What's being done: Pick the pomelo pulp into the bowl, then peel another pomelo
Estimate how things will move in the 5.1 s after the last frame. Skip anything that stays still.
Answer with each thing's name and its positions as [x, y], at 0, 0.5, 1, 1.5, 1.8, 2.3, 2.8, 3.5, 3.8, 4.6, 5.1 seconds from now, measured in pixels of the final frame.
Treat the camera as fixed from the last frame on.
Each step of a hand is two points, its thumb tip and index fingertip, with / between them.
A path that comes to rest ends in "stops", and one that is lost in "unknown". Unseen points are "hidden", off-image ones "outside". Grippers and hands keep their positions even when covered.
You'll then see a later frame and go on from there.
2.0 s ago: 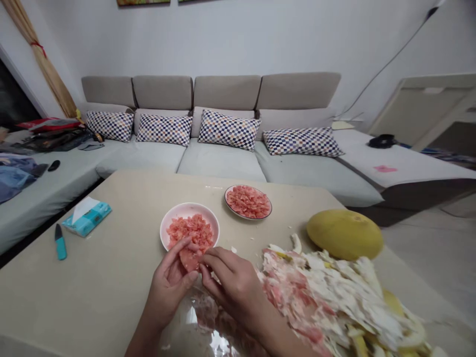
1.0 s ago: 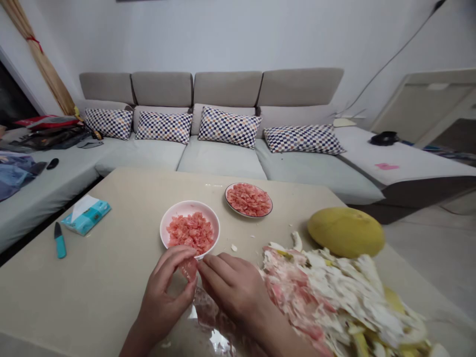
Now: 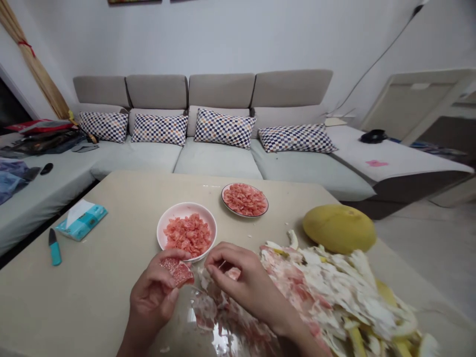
pink pomelo pulp segment: [178, 272] [177, 275] [187, 281] [176, 277] [169, 276] [192, 280] [205, 255] [190, 263] [188, 260] [180, 252] [184, 256]
left hand: [177, 284]/[173, 287] [167, 273]/[170, 252] [180, 286]/[184, 264] [164, 278]/[169, 274] [157, 275]/[163, 266] [193, 277]/[190, 267] [160, 228]/[186, 227] [194, 258]/[190, 251] [190, 255]/[187, 249] [177, 248]/[175, 244] [189, 258]/[187, 247]
right hand: [214, 267]/[208, 273] [214, 286]/[210, 288] [204, 283]/[197, 290] [211, 279]/[208, 293] [219, 287]/[218, 298] [195, 311]/[196, 280] [210, 261]/[207, 250] [200, 267]/[199, 260] [200, 256]/[196, 259] [200, 238]/[196, 234] [190, 255]/[189, 252]

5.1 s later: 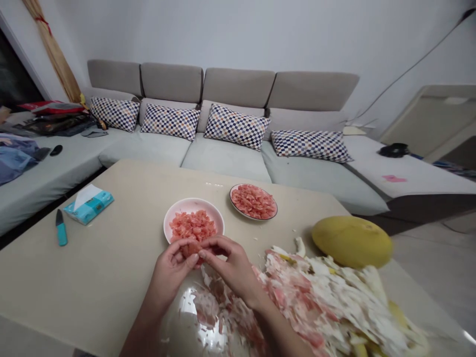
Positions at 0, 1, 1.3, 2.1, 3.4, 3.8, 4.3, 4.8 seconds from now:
pink pomelo pulp segment: [193, 251] [194, 249] [191, 245] [185, 241] [176, 240] [194, 252] [195, 253] [188, 247]
left hand: [199, 254]/[195, 243] [195, 248]/[190, 239] [192, 245]/[187, 237] [187, 244]/[184, 233] [179, 241]/[175, 230] [201, 257]/[198, 246] [197, 255]/[195, 245] [189, 248]/[187, 239]
right hand: [200, 251]/[199, 248] [206, 239]/[201, 243] [206, 237]/[201, 239] [198, 241]/[193, 235] [201, 296]/[191, 281] [198, 253]/[199, 246] [202, 245]/[202, 246] [211, 230]/[207, 230]

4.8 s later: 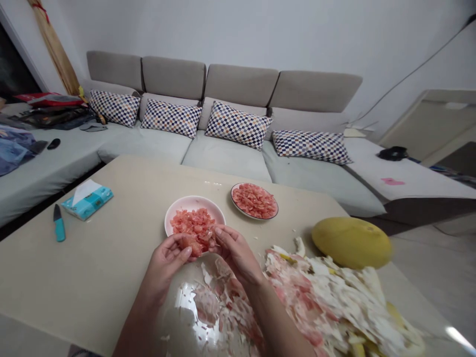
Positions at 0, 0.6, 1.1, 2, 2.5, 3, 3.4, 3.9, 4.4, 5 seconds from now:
left hand: [192, 246]/[189, 237] [192, 253]/[190, 242] [190, 249]/[187, 238] [196, 250]/[188, 238] [194, 249]/[188, 237] [192, 247]/[187, 237] [197, 248]/[192, 242] [189, 243]/[184, 238] [198, 250]/[194, 239] [200, 256]/[196, 246]
right hand: [215, 229]/[209, 229] [203, 244]/[199, 245] [216, 246]/[222, 266] [202, 249]/[197, 246] [202, 245]/[196, 242] [202, 240]/[195, 241] [200, 243]/[194, 238] [206, 237]/[201, 232] [196, 248]/[193, 243] [202, 246]/[198, 243]

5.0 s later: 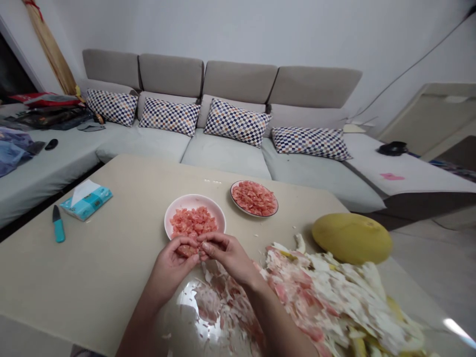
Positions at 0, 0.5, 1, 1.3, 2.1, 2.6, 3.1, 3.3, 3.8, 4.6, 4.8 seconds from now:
pink pomelo pulp segment: [188, 250] [182, 252] [180, 248] [188, 251] [194, 249] [187, 248] [188, 243] [194, 247] [198, 248] [194, 244] [193, 245]
left hand: [200, 255]/[196, 245] [197, 252]/[190, 252] [192, 244]/[188, 243] [190, 241]/[190, 239] [198, 254]/[193, 251] [188, 244]/[189, 241] [178, 233]/[192, 233] [183, 236]/[199, 238] [194, 246]/[196, 246] [194, 248]/[190, 238] [195, 248]/[193, 239]
right hand: [202, 245]/[198, 242] [201, 246]/[196, 240] [205, 240]/[200, 224] [197, 249]/[193, 244] [202, 240]/[203, 253] [210, 243]/[218, 263] [204, 259]/[199, 248] [199, 257]/[194, 238] [199, 255]/[198, 242] [205, 246]/[198, 245] [207, 242]/[199, 245]

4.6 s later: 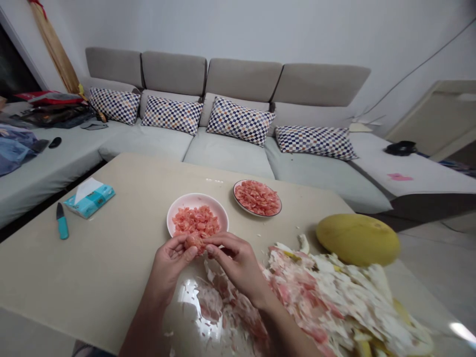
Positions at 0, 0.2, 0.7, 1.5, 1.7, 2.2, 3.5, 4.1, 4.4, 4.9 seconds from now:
pink pomelo pulp segment: [196, 243] [196, 244] [193, 241] [197, 244] [196, 242] [192, 240] [199, 250] [200, 252] [201, 249] [200, 248]
left hand: [197, 246]/[193, 237] [198, 246]/[196, 238] [196, 243]/[193, 235] [199, 247]/[197, 240] [197, 245]/[194, 237] [194, 241]/[190, 234] [205, 254]/[201, 246] [203, 254]/[201, 248] [201, 252]/[200, 245] [202, 252]/[199, 245]
right hand: [208, 245]/[201, 244] [210, 241]/[202, 244] [210, 236]/[207, 225] [207, 245]/[203, 243] [207, 243]/[204, 243] [213, 234]/[209, 237] [203, 246]/[203, 247] [205, 247]/[203, 248] [207, 241]/[199, 245] [207, 239]/[201, 247]

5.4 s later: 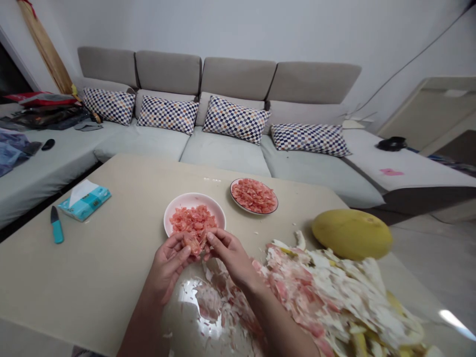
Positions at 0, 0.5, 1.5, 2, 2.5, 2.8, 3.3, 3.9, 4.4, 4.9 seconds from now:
right hand: [209, 232]/[205, 241] [206, 232]/[204, 222] [209, 234]/[205, 233] [197, 247]/[197, 246] [204, 236]/[203, 243] [207, 235]/[204, 245] [208, 233]/[205, 224] [208, 235]/[205, 233] [207, 236]/[203, 228] [200, 243]/[196, 238]

